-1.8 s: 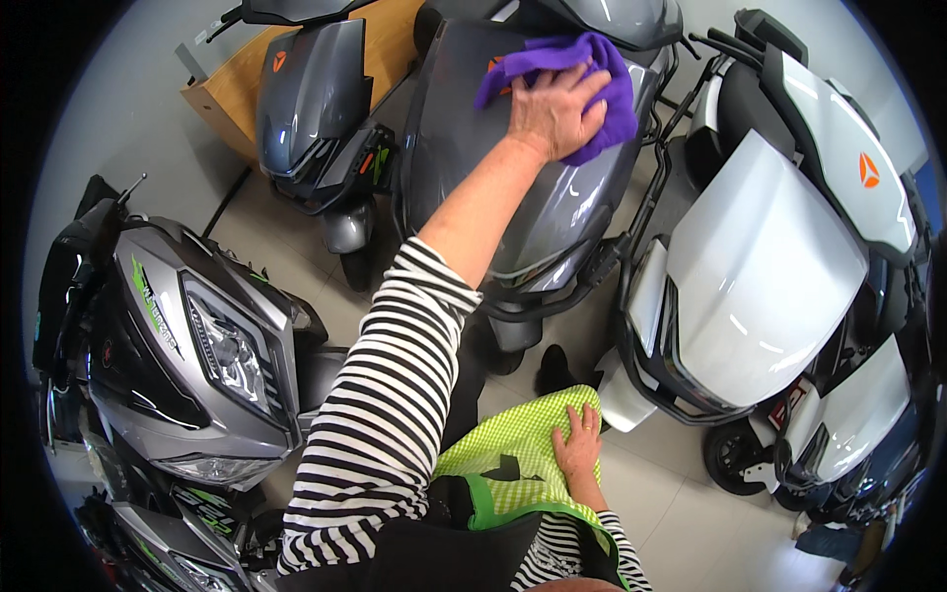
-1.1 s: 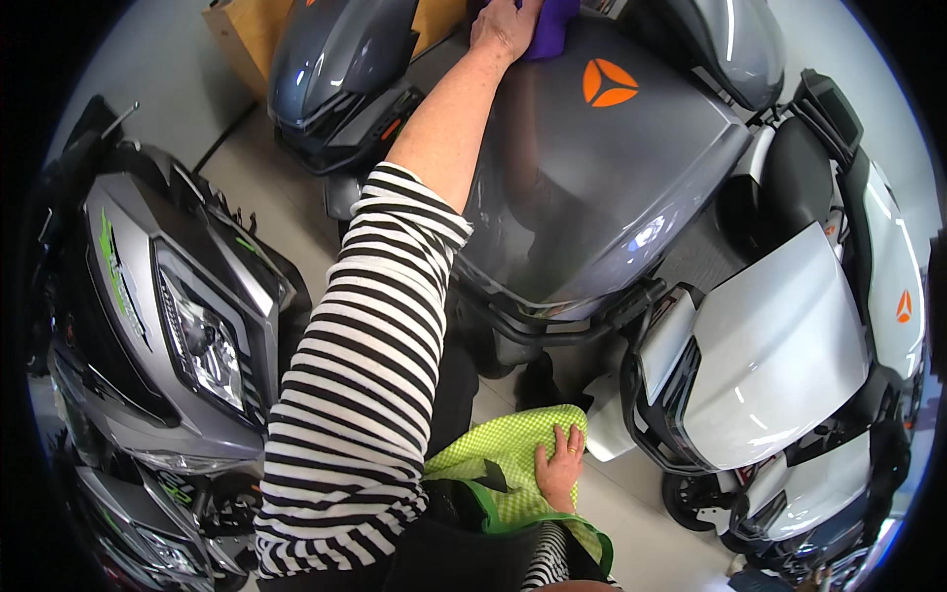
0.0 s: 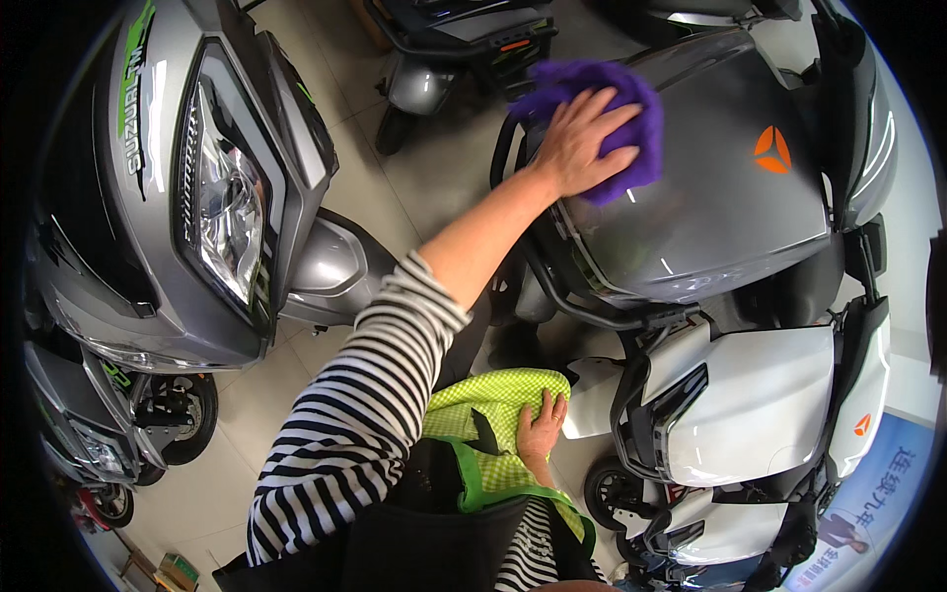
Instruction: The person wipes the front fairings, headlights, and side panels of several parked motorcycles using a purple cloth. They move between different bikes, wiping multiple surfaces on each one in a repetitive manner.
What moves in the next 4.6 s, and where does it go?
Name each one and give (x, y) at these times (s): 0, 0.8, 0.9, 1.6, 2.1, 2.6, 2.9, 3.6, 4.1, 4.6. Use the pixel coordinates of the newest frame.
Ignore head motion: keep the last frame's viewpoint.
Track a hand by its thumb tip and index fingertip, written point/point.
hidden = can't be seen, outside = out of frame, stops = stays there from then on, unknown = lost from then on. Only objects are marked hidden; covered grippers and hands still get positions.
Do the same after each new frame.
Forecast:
purple cloth: (595, 124) (517, 122) (503, 149) (593, 340) (665, 321) (549, 288) (431, 201) (484, 209) (418, 308) (113, 252)
left hand: (630, 156)/(630, 110) (505, 137)/(517, 115) (496, 168)/(500, 143) (596, 344)/(594, 315) (661, 316)/(681, 296) (537, 291)/(545, 283) (447, 196)/(436, 173) (483, 194)/(474, 182) (406, 317)/(404, 284) (116, 233)/(81, 228)
right hand: (525, 408)/(546, 391) (524, 406)/(545, 390) (524, 405)/(545, 389) (524, 406)/(544, 392) (526, 410)/(545, 398) (522, 406)/(542, 392) (520, 403)/(540, 388) (521, 397)/(542, 382) (504, 378)/(520, 356) (501, 376)/(516, 356)

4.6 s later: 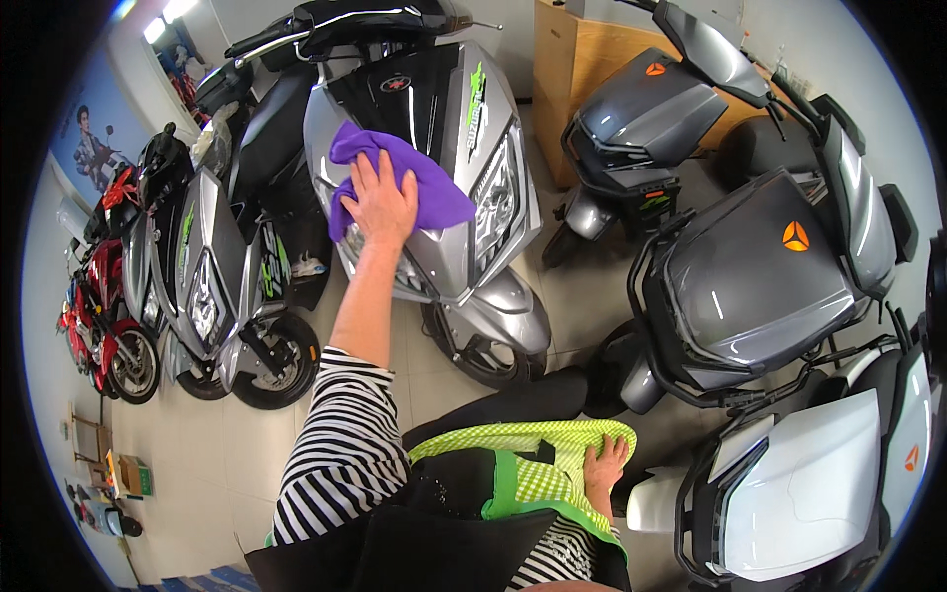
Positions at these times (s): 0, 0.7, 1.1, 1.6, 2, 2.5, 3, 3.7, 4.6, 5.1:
purple cloth: (394, 181) (426, 76) (496, 83) (531, 189) (460, 198) (341, 110) (365, 226) (405, 249) (378, 127) (418, 165)
left hand: (406, 172)/(380, 151) (452, 67)/(438, 49) (519, 94)/(509, 82) (543, 214)/(541, 206) (481, 210)/(481, 195) (331, 97)/(320, 92) (374, 230)/(345, 212) (457, 236)/(438, 202) (402, 108)/(377, 85) (453, 179)/(451, 149)
right hand: (589, 449)/(606, 438) (587, 454)/(603, 444) (586, 450)/(600, 441) (584, 451)/(596, 442) (586, 450)/(597, 438) (585, 451)/(594, 440) (583, 445)/(591, 434) (585, 455)/(592, 443) stops

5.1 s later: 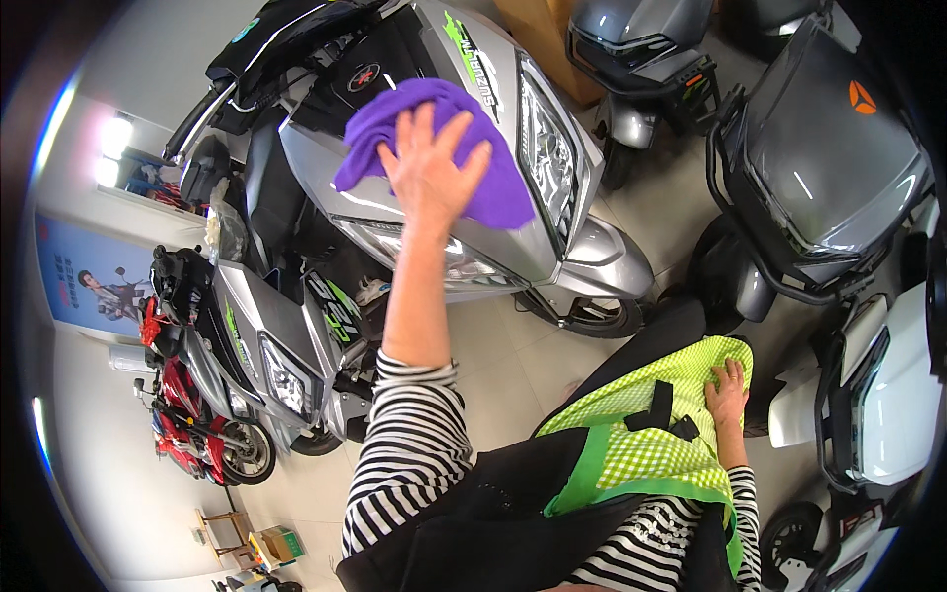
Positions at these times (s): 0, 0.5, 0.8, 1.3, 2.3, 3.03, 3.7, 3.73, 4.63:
purple cloth: (436, 151) (556, 224) (524, 91) (545, 108) (567, 238) (437, 276) (488, 309) (497, 308) (613, 260)
left hand: (484, 148)/(465, 116) (576, 262)/(576, 240) (557, 99)/(550, 81) (577, 117)/(561, 101) (577, 281)/(583, 266) (450, 299)/(455, 291) (475, 300)/(456, 302) (482, 302)/(465, 303) (642, 272)/(642, 257)

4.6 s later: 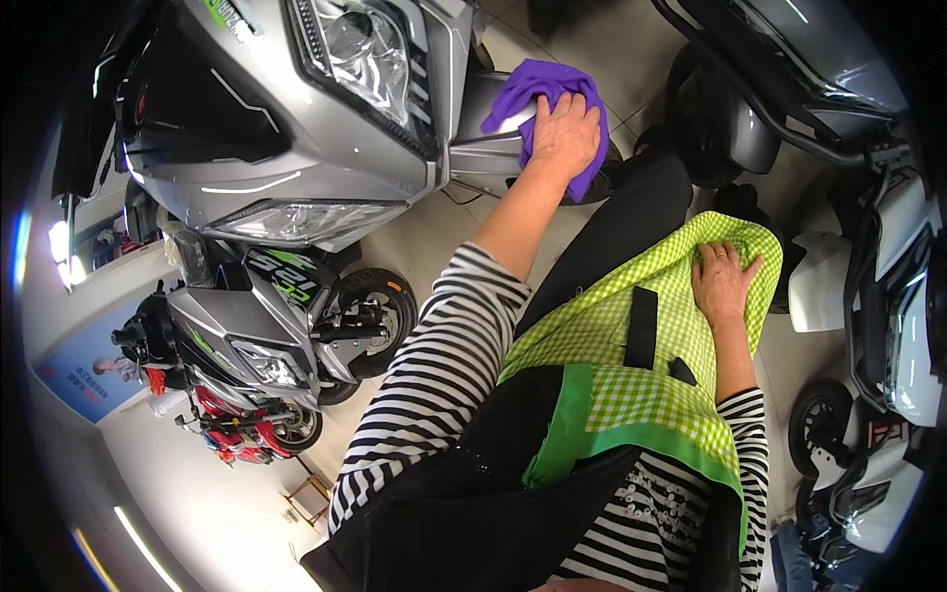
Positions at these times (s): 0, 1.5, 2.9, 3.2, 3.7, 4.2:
purple cloth: (550, 118) (495, 119) (502, 133) (516, 124) (507, 107) (538, 135)
left hand: (593, 126)/(589, 107) (489, 121)/(477, 107) (447, 97)/(435, 91) (497, 92)/(478, 80) (495, 68)/(483, 63) (553, 135)/(549, 118)

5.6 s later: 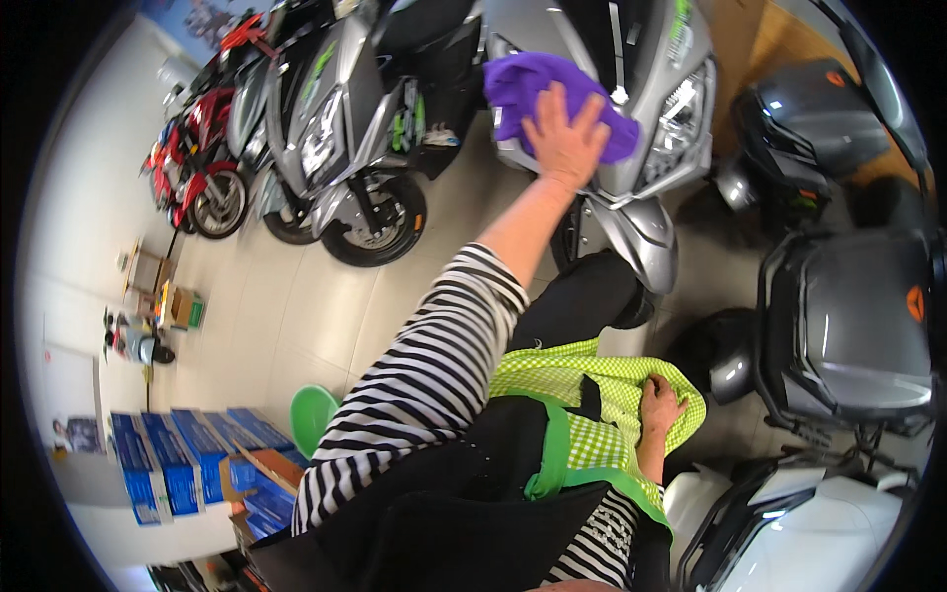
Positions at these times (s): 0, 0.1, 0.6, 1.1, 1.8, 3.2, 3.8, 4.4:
purple cloth: (553, 107) (563, 114) (579, 123) (580, 120) (549, 12) (651, 234) (634, 242) (621, 287)
left hand: (604, 132)/(594, 101) (620, 148)/(614, 115) (636, 173)/(636, 137) (618, 180)/(629, 151) (567, 17)/outside (659, 222)/(662, 208) (638, 255)/(647, 232) (628, 309)/(644, 294)
right hand: (649, 382)/(653, 377) (648, 381)/(651, 375) (639, 377)/(644, 371) (640, 390)/(662, 378) (650, 374)/(668, 364) (655, 383)/(671, 376) (659, 383)/(674, 376) (659, 378)/(672, 368)

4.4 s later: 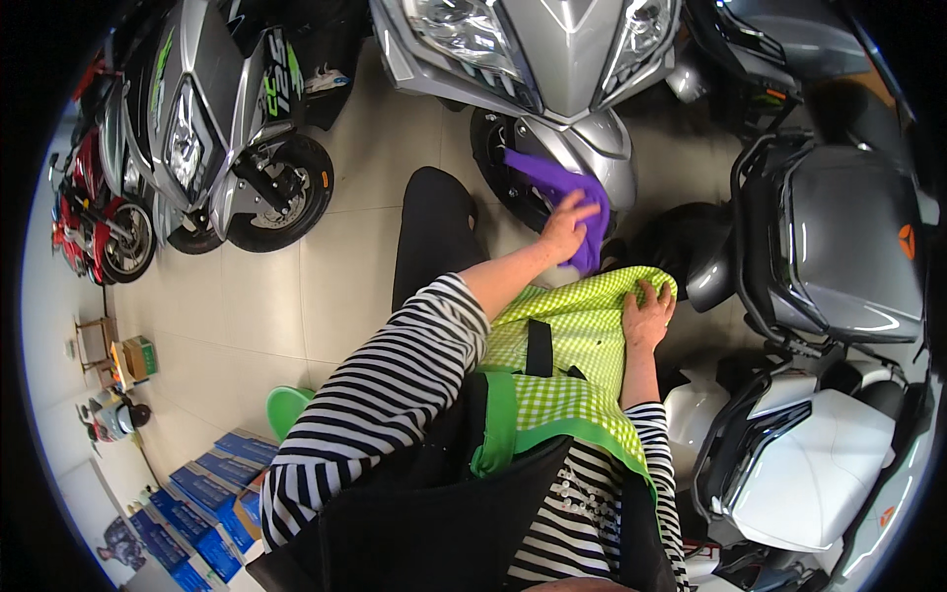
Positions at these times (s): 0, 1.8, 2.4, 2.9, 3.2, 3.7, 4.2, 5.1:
purple cloth: (570, 204) outside outside (402, 32) (433, 54) outside hidden (588, 67)
left hand: (581, 228)/(598, 207) (437, 206)/(433, 192) (431, 202)/(427, 189) (434, 199)/(430, 187) (435, 198)/(428, 183) outside outside outside
right hand: (630, 296)/(642, 282) outside outside (426, 82)/(415, 70) (470, 105)/(452, 93) (483, 1)/outside unknown

